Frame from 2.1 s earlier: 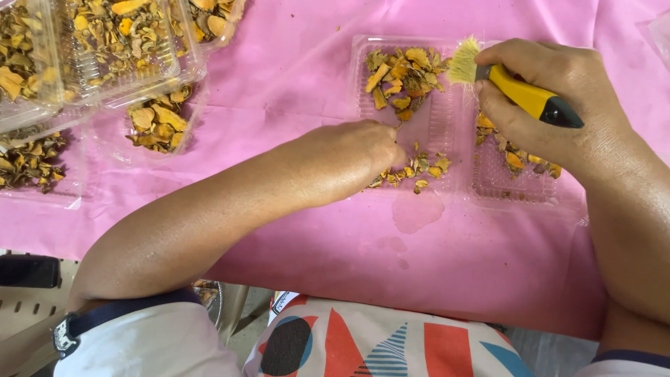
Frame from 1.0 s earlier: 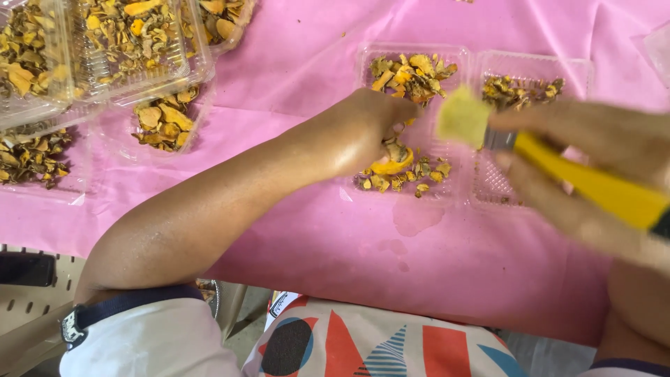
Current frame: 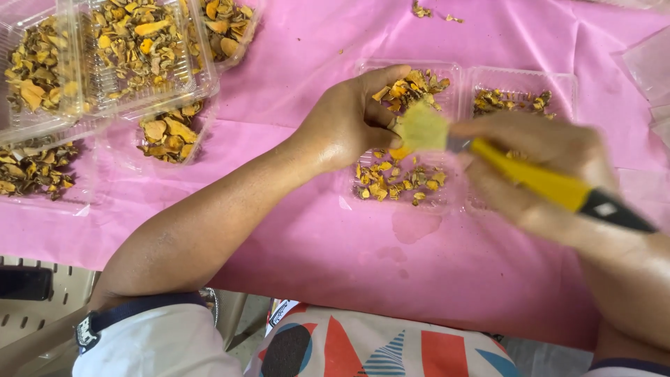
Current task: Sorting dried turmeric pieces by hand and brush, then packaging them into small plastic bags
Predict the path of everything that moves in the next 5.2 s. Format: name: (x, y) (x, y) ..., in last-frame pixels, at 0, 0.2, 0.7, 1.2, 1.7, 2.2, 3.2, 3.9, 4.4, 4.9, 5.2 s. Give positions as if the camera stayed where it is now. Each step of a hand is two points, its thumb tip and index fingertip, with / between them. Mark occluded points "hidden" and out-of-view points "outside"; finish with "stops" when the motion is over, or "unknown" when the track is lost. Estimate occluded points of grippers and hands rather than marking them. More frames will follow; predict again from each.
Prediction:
yellow-handled paintbrush: (518, 170) (571, 115) (531, 152) (587, 102) (563, 112) (510, 136) (505, 140) (504, 141) (534, 182) (504, 186) (525, 167)
large curled turmeric slice: (401, 142) (409, 135) (404, 103) (407, 80) (403, 84) (398, 89) stops
clump of dried turmeric pieces: hidden hidden hidden hidden hidden hidden hidden (395, 191) (400, 146) stops
left hand: (393, 147)/(408, 71) (400, 149)/(414, 73) (395, 116)/(397, 58) (396, 84)/(410, 59) (370, 95)/(385, 96) (376, 180)/(381, 194) (376, 190)/(384, 208) (350, 183)/(361, 198) (406, 149)/(407, 135) (401, 153)/(408, 141) (402, 151)/(404, 133)
right hand: (472, 154)/(454, 134) (523, 105)/(513, 73) (467, 166)/(449, 146) (539, 94)/(536, 69) (520, 106)/(510, 82) (482, 142)/(469, 127) (477, 142)/(466, 128) (473, 144)/(463, 127) (483, 161)/(467, 143) (457, 178)/(438, 155) (467, 157)/(456, 134)

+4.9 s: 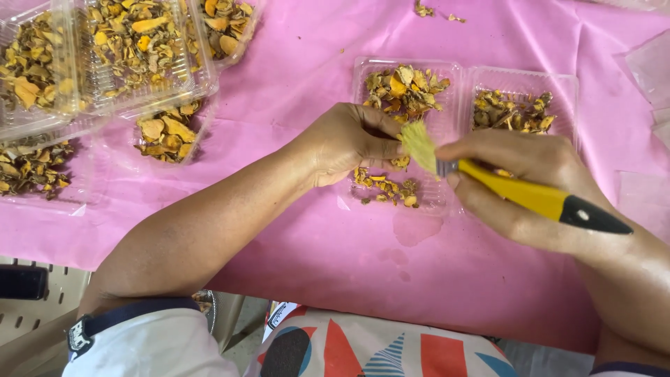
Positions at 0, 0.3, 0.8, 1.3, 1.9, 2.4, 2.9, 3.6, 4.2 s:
yellow-handled paintbrush: (508, 187) (530, 168) (543, 149) (585, 121) (595, 115) (510, 155) (504, 157) (501, 158) (499, 156)
clump of dried turmeric pieces: (402, 150) (405, 146) (406, 137) (424, 68) (426, 80) hidden hidden hidden hidden
left hand: (402, 152)/(409, 140) (403, 150)/(405, 132) (404, 140)/(400, 127) (416, 76)/(430, 74) (373, 82)/(397, 92) (406, 187)/(421, 185) (386, 196)/(392, 211) (342, 178)/(361, 187) (337, 193)/(355, 210)
right hand: (460, 179)/(441, 155) (470, 158)/(459, 134) (486, 143)/(479, 110) (549, 123)/(539, 96) (558, 120)/(545, 90) (481, 152)/(475, 151) (481, 157)/(471, 147) (473, 158)/(463, 144) (470, 157)/(464, 150)

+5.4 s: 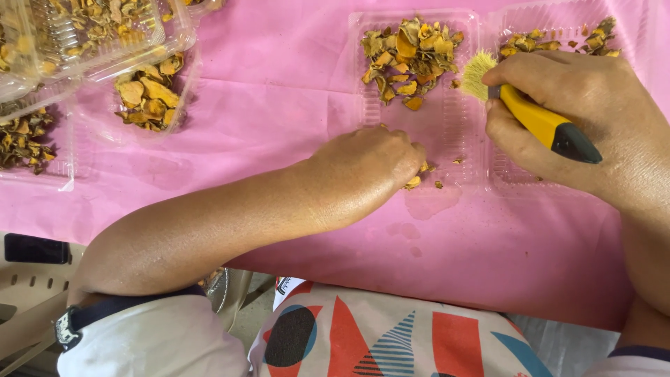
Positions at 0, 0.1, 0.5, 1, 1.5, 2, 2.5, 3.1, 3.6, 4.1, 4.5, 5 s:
yellow-handled paintbrush: (529, 113) (528, 114) (534, 113) (538, 109) (561, 157) (629, 60) (635, 71) (521, 130) (522, 119) (522, 114) (517, 113) (570, 94)
bunch of small turmeric chips: (419, 173) (421, 174) (431, 168) (426, 129) (420, 86) (424, 45) (431, 27) hidden hidden hidden hidden hidden
pinch of turmeric crumbs: hidden hidden hidden hidden (376, 168) (376, 168) (376, 168) (376, 168) (389, 173) (401, 177) (411, 181) (399, 128)
left hand: (375, 177)/(402, 188) (392, 177)/(409, 188) (393, 173)/(430, 188) (379, 167)/(377, 186) (417, 90)/(425, 70) (424, 52)/(431, 40) (356, 40)/(393, 40) (390, 125)/(382, 130) (373, 156)/(376, 178) (365, 173)/(364, 188) (382, 182)/(385, 191) (397, 128)/(401, 135)
right hand: (494, 110)/(486, 85) (495, 110)/(487, 87) (500, 109)/(492, 82) (502, 105)/(491, 88) (489, 138)/(477, 109) (574, 52)/(566, 21) (573, 53)/(557, 20) (486, 128)/(469, 114) (483, 113)/(476, 94) (489, 109)/(478, 90) (483, 107)/(474, 93) (509, 82)/(498, 59)

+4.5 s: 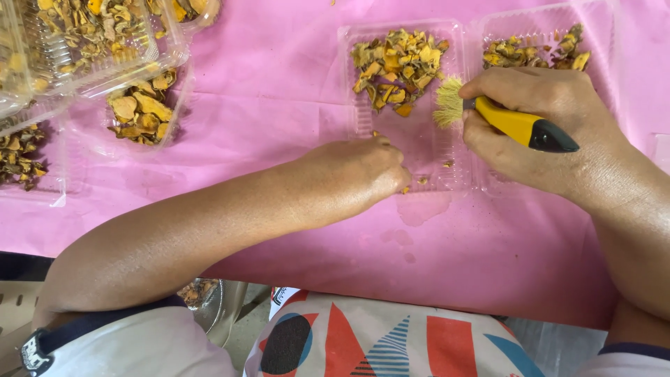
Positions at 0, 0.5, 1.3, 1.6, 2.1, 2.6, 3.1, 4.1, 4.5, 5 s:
yellow-handled paintbrush: (502, 119) (550, 101) (576, 109) (548, 140) (518, 167) (547, 239) (613, 104) outside outside (533, 26)
clear plastic clamshell tray of turmeric: (467, 107) (467, 107) (467, 107) (473, 106) (457, 118) (465, 117) (428, 112) (408, 76) stops
pinch of turmeric crumbs: (404, 186) (391, 135) (410, 31) hidden hidden hidden hidden hidden hidden hidden
left hand: (376, 188)/(379, 197) (389, 135)/(393, 142) (370, 33)/(420, 27) (355, 21)/(378, 29) (353, 228)/(356, 230) (356, 175)/(397, 166) (418, 227)/(429, 224) (431, 187)/(445, 193) (426, 178)/(443, 183) (432, 182)/(439, 191)
right hand: (470, 114)/(461, 102) (493, 91)/(481, 69) (523, 104)/(511, 72) (507, 147)/(489, 134) (482, 171)/(464, 170) (526, 228)/(529, 192) (576, 112)/(583, 56) (520, 7)/(504, 13) outside/(564, 6) (481, 53)/(472, 67)

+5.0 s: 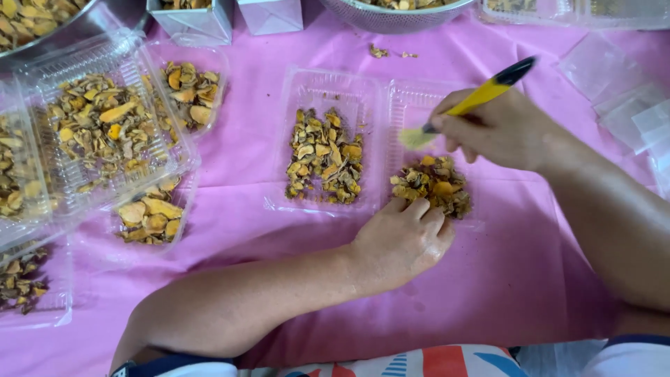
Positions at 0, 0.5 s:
yellow-handled paintbrush: (469, 102) (500, 114)
right hand: (437, 124)/(432, 134) (473, 120)/(461, 118)

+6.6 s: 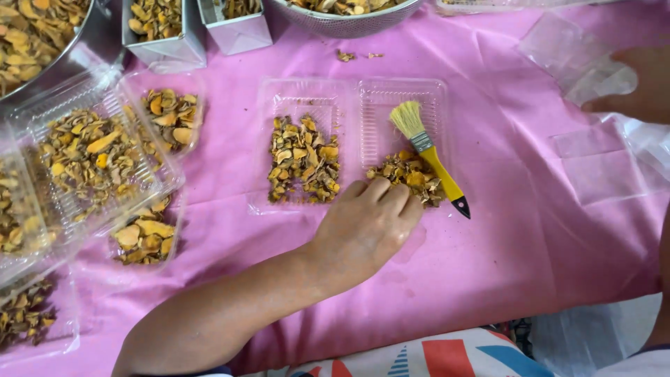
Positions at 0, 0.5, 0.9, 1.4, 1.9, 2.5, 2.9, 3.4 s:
small clear plastic bag: (605, 89) (608, 91) (593, 66) outside (434, 43) (370, 92) (388, 63) (387, 75)
left hand: (394, 207)/(401, 212) (428, 206)/(387, 207) (354, 171)/(393, 137) (459, 126)/(421, 11) (380, 86)/(388, 82) (338, 82)/(332, 86) (358, 99)/outside (337, 89)/(404, 16)
right hand: (589, 102)/(615, 55) (624, 94)/(617, 88) unknown

